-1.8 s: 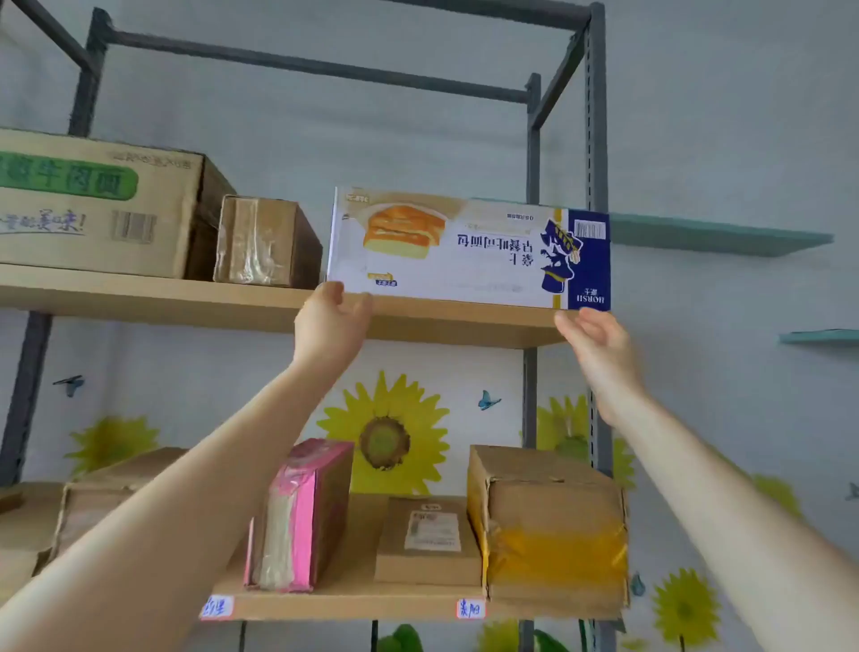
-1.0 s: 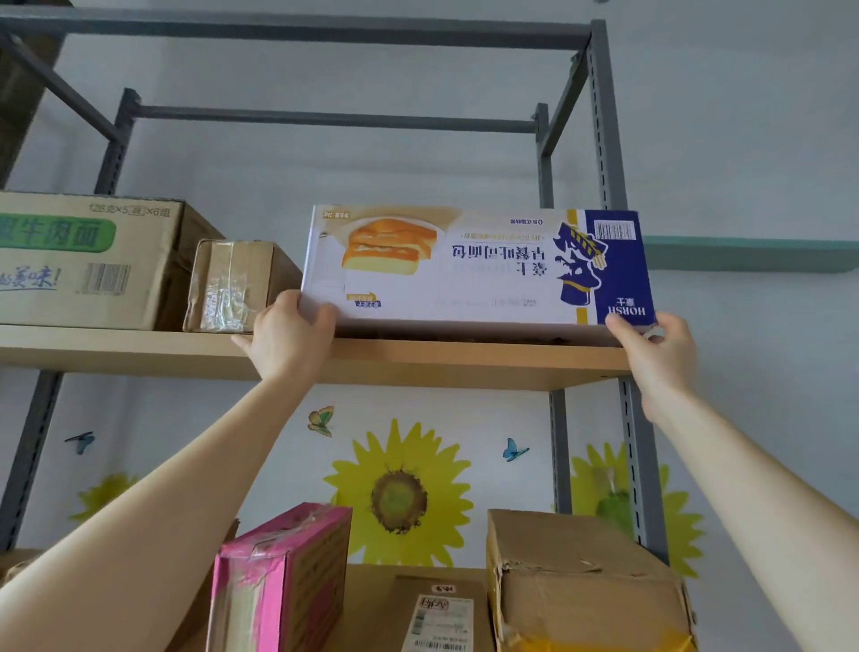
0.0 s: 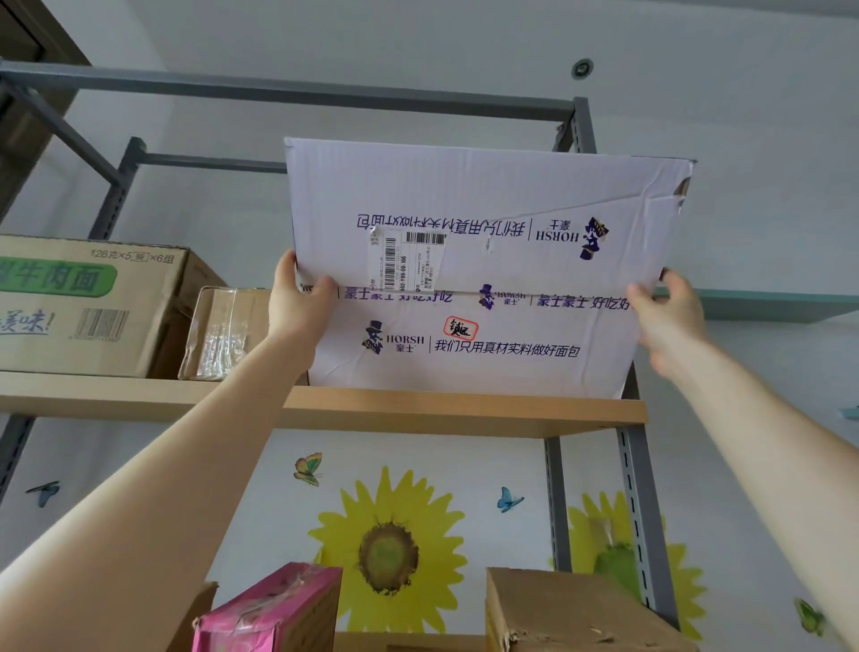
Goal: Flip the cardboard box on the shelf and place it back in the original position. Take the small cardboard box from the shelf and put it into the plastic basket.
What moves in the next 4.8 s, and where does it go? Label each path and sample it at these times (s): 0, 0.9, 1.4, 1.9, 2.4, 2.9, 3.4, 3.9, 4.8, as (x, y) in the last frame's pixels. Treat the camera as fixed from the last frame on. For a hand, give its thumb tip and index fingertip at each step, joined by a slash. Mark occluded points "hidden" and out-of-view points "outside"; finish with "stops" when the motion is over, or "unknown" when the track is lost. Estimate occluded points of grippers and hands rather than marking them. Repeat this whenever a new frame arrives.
white and blue bread carton: (483, 272) (466, 264) (471, 266) (472, 314) (470, 318) (470, 335) (478, 335) stops
small brown taped parcel: (228, 333) (228, 333) (228, 333) (228, 333) (228, 333) (228, 333) (228, 333) (227, 337) (94, 409)
left hand: (324, 275)/(310, 254) (300, 283)/(307, 291) (298, 328)/(291, 324) (313, 295)/(283, 272) (335, 353)/(302, 336) (348, 366)/(313, 385) (259, 369)/(247, 346) (211, 346)/(213, 357) (64, 430)/(88, 431)
right hand: (631, 280)/(642, 274) (639, 273)/(630, 289) (636, 330)/(625, 354) (645, 308)/(642, 299) (635, 351)/(652, 317) (631, 381)/(630, 377) (493, 380)/(496, 357) (262, 326)/(275, 332) (248, 438)/(231, 449)

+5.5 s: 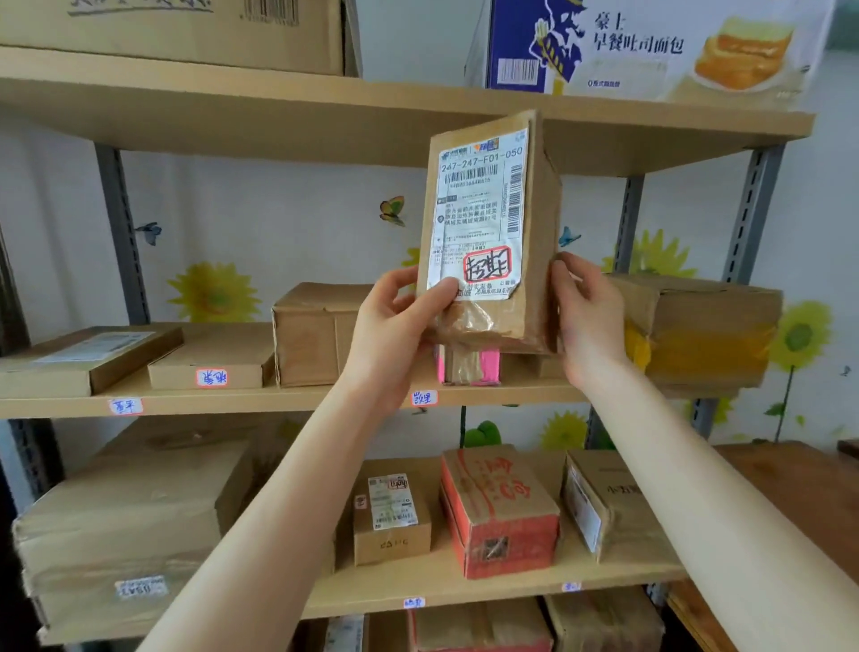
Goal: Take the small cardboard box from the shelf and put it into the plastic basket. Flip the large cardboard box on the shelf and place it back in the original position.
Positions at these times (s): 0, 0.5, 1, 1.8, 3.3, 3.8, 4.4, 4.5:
small brown taped parcel: (489, 231) (730, 487) outside outside outside hidden hidden hidden
left hand: (451, 283)/(440, 273) (688, 512)/(676, 482) outside outside outside (724, 601)/(690, 597) (271, 348)/(266, 348) (222, 288)/(222, 294)
right hand: (559, 262)/(546, 255) (818, 508)/(762, 496) outside outside outside (812, 592)/(770, 561) (375, 335)/(383, 317) (346, 273)/(359, 261)

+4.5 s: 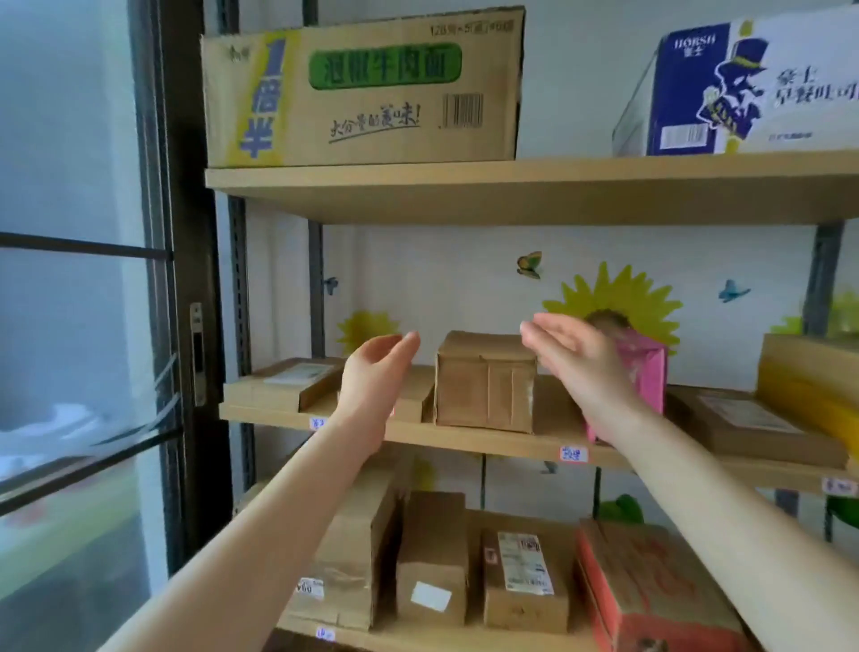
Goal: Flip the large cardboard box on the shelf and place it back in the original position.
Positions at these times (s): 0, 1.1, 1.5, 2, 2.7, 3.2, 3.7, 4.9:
large brown noodle carton: (362, 91) (310, 89) (266, 43) (238, 23) (233, 91) (246, 103) (261, 50) (331, 101)
left hand: (416, 333)/(410, 338) (217, 140)/(202, 154) (155, 103)/(139, 128) (90, 84)/(115, 125) (120, 239)/(135, 239) (129, 278)/(131, 268) (106, 143)/(90, 131) (214, 159)/(210, 156)
right hand: (518, 325)/(523, 314) (488, 111)/(528, 101) (495, 65)/(548, 49) (503, 80)/(542, 55) (488, 238)/(500, 287) (487, 298)/(507, 336) (513, 99)/(543, 74) (486, 146)/(531, 127)

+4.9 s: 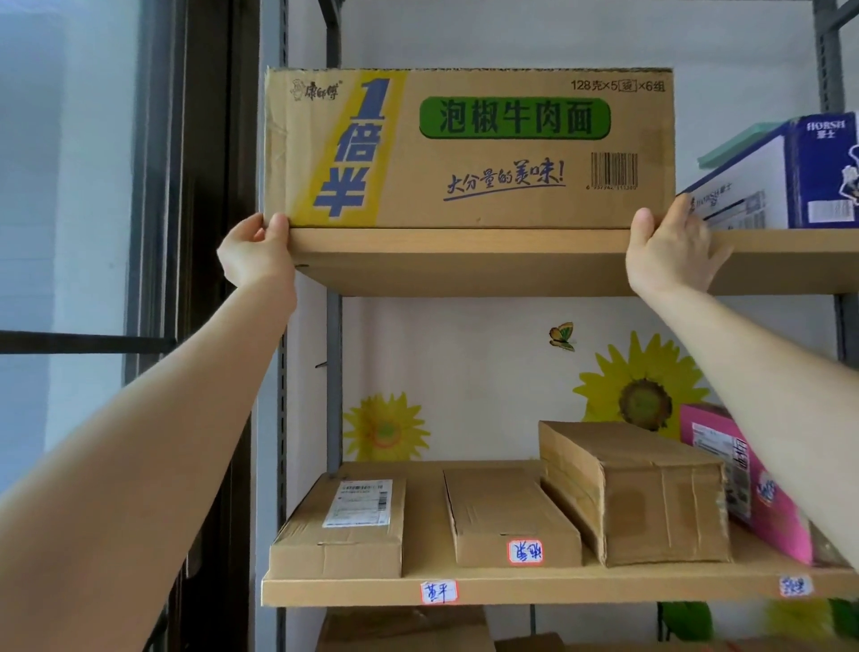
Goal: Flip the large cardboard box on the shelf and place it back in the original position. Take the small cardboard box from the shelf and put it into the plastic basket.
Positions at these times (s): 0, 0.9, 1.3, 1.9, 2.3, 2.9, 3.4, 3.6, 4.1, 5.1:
large brown noodle carton: (470, 151) (486, 206) stops
flat brown box with white label: (342, 524) (353, 522) (347, 494) (353, 508) (341, 519) stops
flat brown box with red-edged sticker: (509, 516) (509, 516) (509, 516) (509, 516) (509, 516) (501, 521) (505, 516) (509, 488) (497, 492) hidden
left hand: (280, 214)/(265, 211) (305, 527)/(294, 555) (300, 578)/(268, 565) (307, 524)/(288, 510) (343, 525)/(338, 497) (454, 530)/(416, 555) (463, 508)/(466, 540) (467, 490)/(468, 475) (447, 532)/(455, 514) unknown
right hand: (648, 212)/(687, 194) (395, 521)/(378, 546) (400, 576)/(402, 551) (407, 525)/(403, 514) (451, 498)/(441, 480) (528, 541)/(534, 512) (521, 560)/(544, 516) (529, 532)/(550, 530) (542, 528)/(539, 526) unknown

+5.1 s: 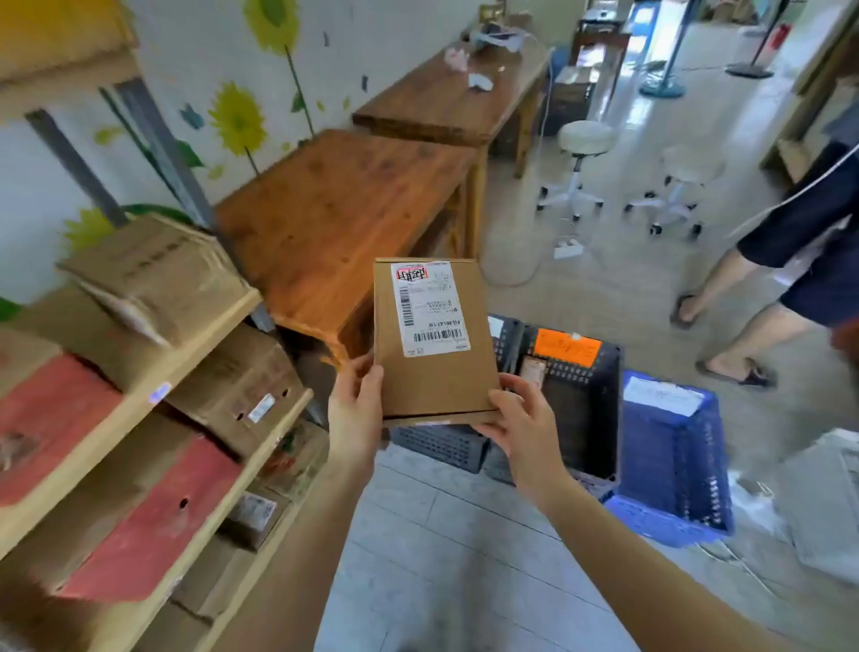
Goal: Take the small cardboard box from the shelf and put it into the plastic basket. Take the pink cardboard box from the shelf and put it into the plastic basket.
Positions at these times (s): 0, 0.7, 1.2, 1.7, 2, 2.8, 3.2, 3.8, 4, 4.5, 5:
flat brown box with red-edged sticker: (434, 340) (674, 385) (671, 436) (629, 432) (637, 422) stops
left hand: (374, 364)/(380, 356) (646, 389)/(641, 392) (652, 446)/(654, 459) (618, 448)/(614, 455) (634, 414)/(629, 428) (452, 286)/(469, 302) outside unknown
right hand: (489, 390)/(491, 378) (706, 425)/(702, 422) (699, 461)/(694, 458) (653, 459)/(650, 458) (670, 432)/(666, 434) (491, 249)/(488, 255) (50, 345)/(48, 348) unknown

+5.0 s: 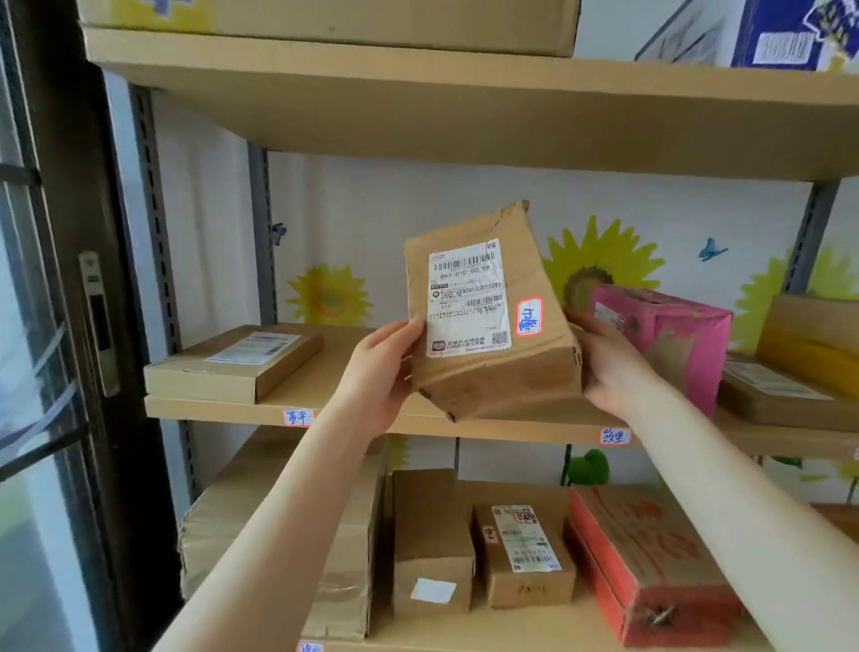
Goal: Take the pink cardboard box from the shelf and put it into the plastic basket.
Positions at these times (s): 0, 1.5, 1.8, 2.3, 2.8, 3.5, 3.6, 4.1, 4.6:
worn brown cardboard box: (491, 312) (487, 355) (487, 355) (487, 355) (487, 355) hidden hidden hidden hidden
pink cardboard box: (664, 344) (675, 355) (698, 351) (713, 335) (810, 375) hidden hidden hidden hidden
left hand: (422, 321)/(438, 321) (632, 354)/(616, 375) (653, 362)/(658, 369) (654, 371)/(660, 347) (699, 370)/(691, 372) unknown
right hand: (549, 317)/(540, 306) (660, 302)/(682, 314) (711, 308)/(705, 300) (750, 335)/(737, 353) (857, 400)/(810, 415) unknown

